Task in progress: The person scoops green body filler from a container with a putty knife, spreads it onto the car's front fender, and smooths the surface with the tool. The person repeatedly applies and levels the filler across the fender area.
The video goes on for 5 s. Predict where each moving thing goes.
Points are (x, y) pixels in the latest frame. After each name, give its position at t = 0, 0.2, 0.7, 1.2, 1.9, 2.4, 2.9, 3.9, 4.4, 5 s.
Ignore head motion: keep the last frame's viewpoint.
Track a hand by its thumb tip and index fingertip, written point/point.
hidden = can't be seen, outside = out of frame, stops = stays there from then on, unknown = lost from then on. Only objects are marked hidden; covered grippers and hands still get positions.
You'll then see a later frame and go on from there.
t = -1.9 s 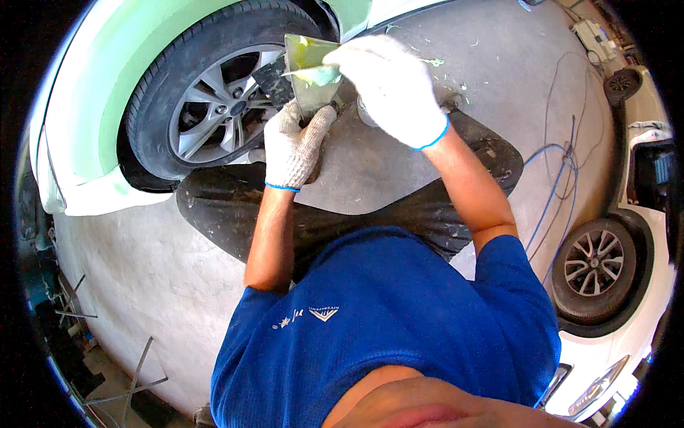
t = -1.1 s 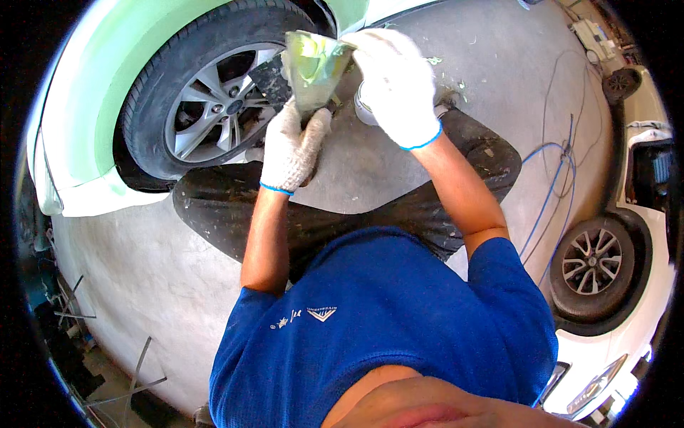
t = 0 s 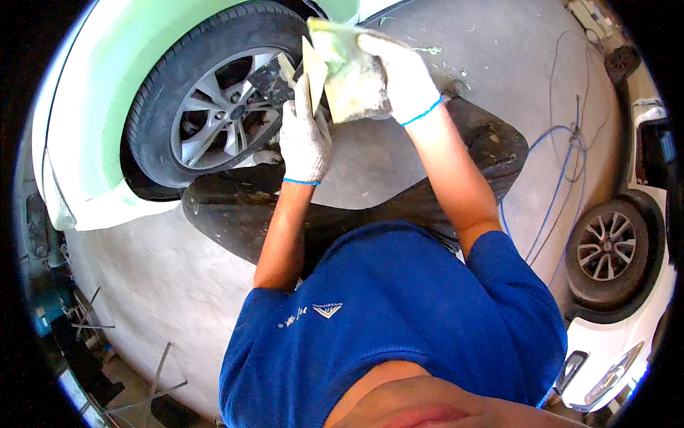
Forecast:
triangular putty knife with handle: (313, 83) (294, 93) (302, 91) (309, 87) (305, 84) (299, 90) (309, 85) (306, 83) (329, 85) (325, 82)
wide rectangular filler spreader: (353, 73) (384, 45) (336, 39) (315, 62) (345, 102) (385, 31) (320, 58) (316, 82) (339, 23) (330, 39)
left hand: (316, 120)/(303, 80) (325, 116)/(309, 101) (326, 116)/(315, 100) (334, 115)/(323, 92) (311, 92)/(290, 75) (331, 114)/(319, 108) (332, 115)/(320, 93) (331, 113)/(321, 91) (349, 123)/(341, 97) (341, 115)/(330, 92)
right hand: (364, 40)/(348, 37) (401, 18)/(391, 11) (364, 47)/(351, 38) (348, 55)/(334, 47) (349, 59)/(336, 57) (399, 21)/(392, 12) (347, 71)/(333, 65) (349, 81)/(332, 68) (372, 32)/(356, 23) (362, 63)/(345, 48)

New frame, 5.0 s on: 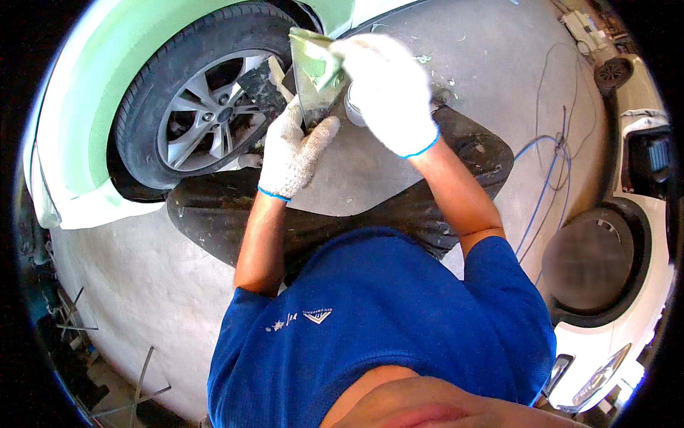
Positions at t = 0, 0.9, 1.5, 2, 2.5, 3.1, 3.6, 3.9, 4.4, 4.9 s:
triangular putty knife with handle: (315, 88) (315, 76) (308, 94) (296, 89) (309, 93) (312, 85) (315, 97) (293, 89) (305, 88) (279, 72)
wide rectangular filler spreader: (324, 45) (349, 102) (321, 32) (321, 63) (327, 42) (346, 93) (340, 34) (311, 55) (321, 38) (362, 62)
left hand: (330, 121)/(319, 97) (297, 111)/(300, 67) (324, 121)/(313, 116) (319, 114)/(312, 96) (332, 121)/(328, 108) (301, 118)/(296, 73) (331, 128)/(318, 118) (318, 115)/(308, 97) (330, 118)/(322, 99) (309, 106)/(292, 70)
right hand: (354, 70)/(339, 54) (361, 63)/(342, 57) (349, 40)/(335, 30) (347, 70)/(335, 58) (354, 45)/(339, 36) (357, 58)/(342, 51) (372, 39)/(361, 31) (345, 73)/(328, 61) (354, 47)/(342, 35) (382, 45)/(375, 36)

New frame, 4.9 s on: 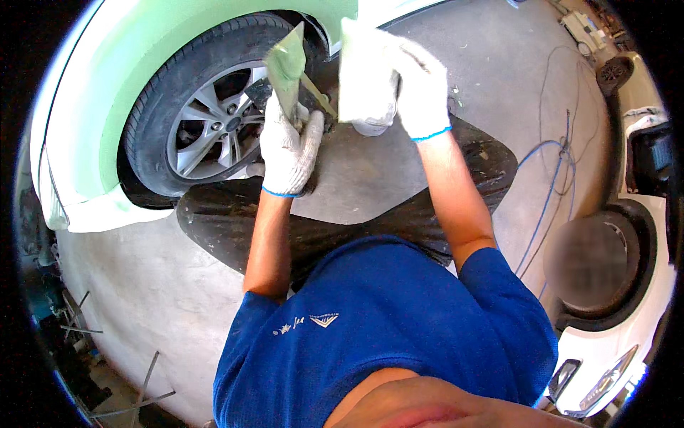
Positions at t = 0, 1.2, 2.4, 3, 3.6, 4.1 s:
triangular putty knife with handle: (286, 83) (306, 100) (315, 96) (316, 104) (302, 94) (303, 96)
wide rectangular filler spreader: (366, 73) (319, 98) (348, 111) (319, 57) (323, 51) (328, 47)
left hand: (316, 116)/(298, 81) (330, 126)/(321, 108) (299, 123)/(296, 83) (333, 132)/(322, 124) (326, 122)/(318, 101) (326, 125)/(318, 106)
right hand: (385, 56)/(378, 47) (346, 97)/(329, 87) (349, 72)/(334, 69) (355, 56)/(342, 54) (343, 74)/(329, 58) (355, 50)/(342, 44)

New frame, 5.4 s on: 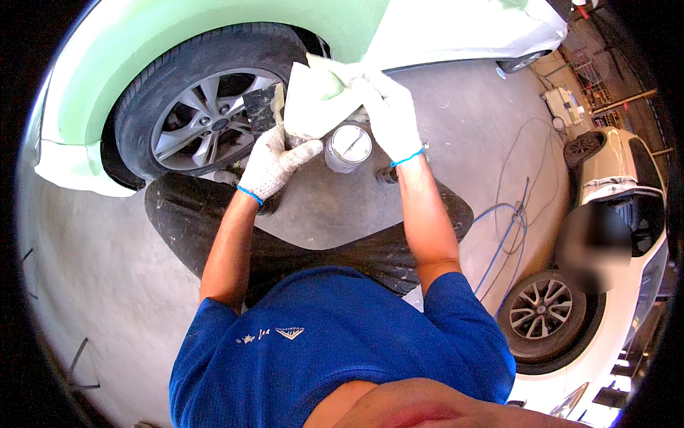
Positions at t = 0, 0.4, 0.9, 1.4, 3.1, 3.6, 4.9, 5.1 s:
triangular putty knife with handle: (310, 113) (304, 106) (319, 110) (323, 109) (323, 123) (329, 104) (311, 117) (316, 119)
wide rectangular filler spreader: (337, 73) (329, 91) (342, 71) (338, 142) (353, 76) (338, 138) (321, 98) (337, 76)
left hand: (320, 145)/(310, 131) (317, 142)/(310, 119) (330, 150)/(325, 127) (291, 129)/(309, 93) (335, 157)/(332, 140) (301, 130)/(314, 89) (330, 147)/(321, 124) (329, 150)/(323, 128)
right hand: (361, 85)/(353, 79) (353, 102)/(346, 86) (368, 84)/(356, 73) (354, 101)/(340, 92) (378, 89)/(365, 76) (362, 105)/(350, 96) (343, 104)/(334, 90) (366, 87)/(359, 72)

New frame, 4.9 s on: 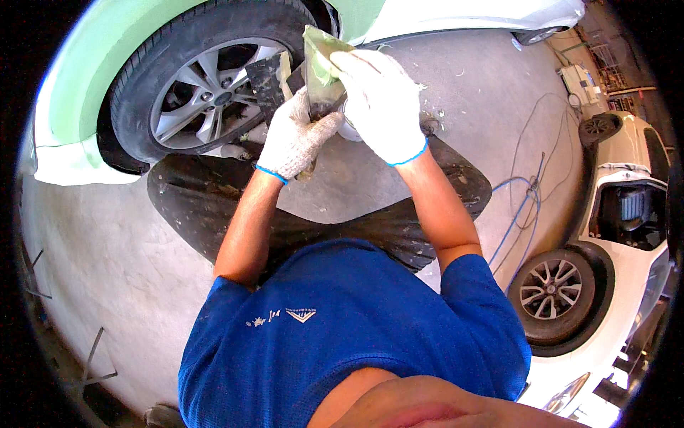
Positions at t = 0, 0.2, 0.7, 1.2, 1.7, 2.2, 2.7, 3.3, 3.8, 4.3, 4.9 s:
triangular putty knife with handle: (321, 86) (327, 87) (303, 62) (306, 89) (309, 89) (314, 85) (293, 67) (290, 67) (314, 72) (327, 73) (365, 77)
wide rectangular filler spreader: (331, 64) (349, 39) (364, 77) (387, 58) (361, 47) (331, 67) (368, 59) (398, 44) (417, 55) (422, 87) hidden
left hand: (342, 117)/(332, 93) (342, 121)/(334, 96) (315, 101)/(308, 64) (321, 123)/(313, 97) (326, 121)/(316, 100) (331, 121)/(325, 98) (319, 107)/(306, 81) (320, 102)/(305, 83) (332, 110)/(322, 98) (346, 118)/(332, 109) (386, 133)/(365, 131)
right hand: (357, 71)/(346, 56) (383, 52)/(375, 36) (394, 60)/(386, 51) (417, 45)/(411, 35) (380, 64)/(373, 55) (364, 75)/(352, 61) (387, 53)/(384, 46) (428, 37)/(425, 28) (433, 57)/(427, 45) (430, 81)/(425, 63) unknown

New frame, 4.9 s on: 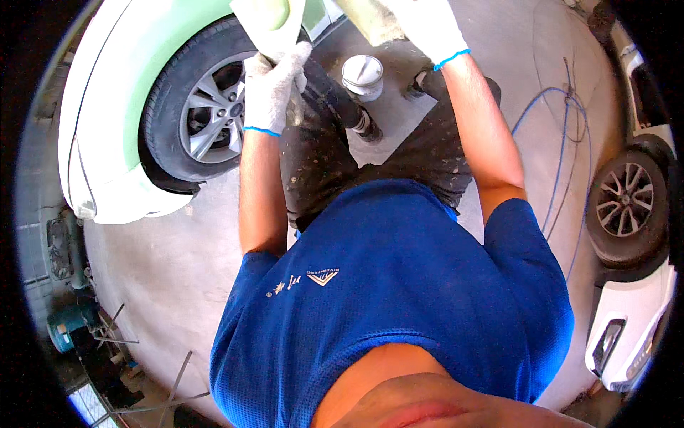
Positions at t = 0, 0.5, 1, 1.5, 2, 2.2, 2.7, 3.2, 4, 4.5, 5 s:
triangular putty knife with handle: (274, 30) (292, 46) (309, 24) outside outside outside outside outside outside outside outside
wide rectangular filler spreader: hidden hidden (367, 83) (453, 19) outside outside outside outside outside outside hidden
left hand: (312, 53)/(303, 62) (319, 70)/(308, 72) (340, 39)/(335, 27) (395, 87)/(397, 89) (453, 89)/(451, 93) (450, 77)/(447, 80) (465, 75)/(460, 79) (484, 72)/(480, 76) outside outside outside

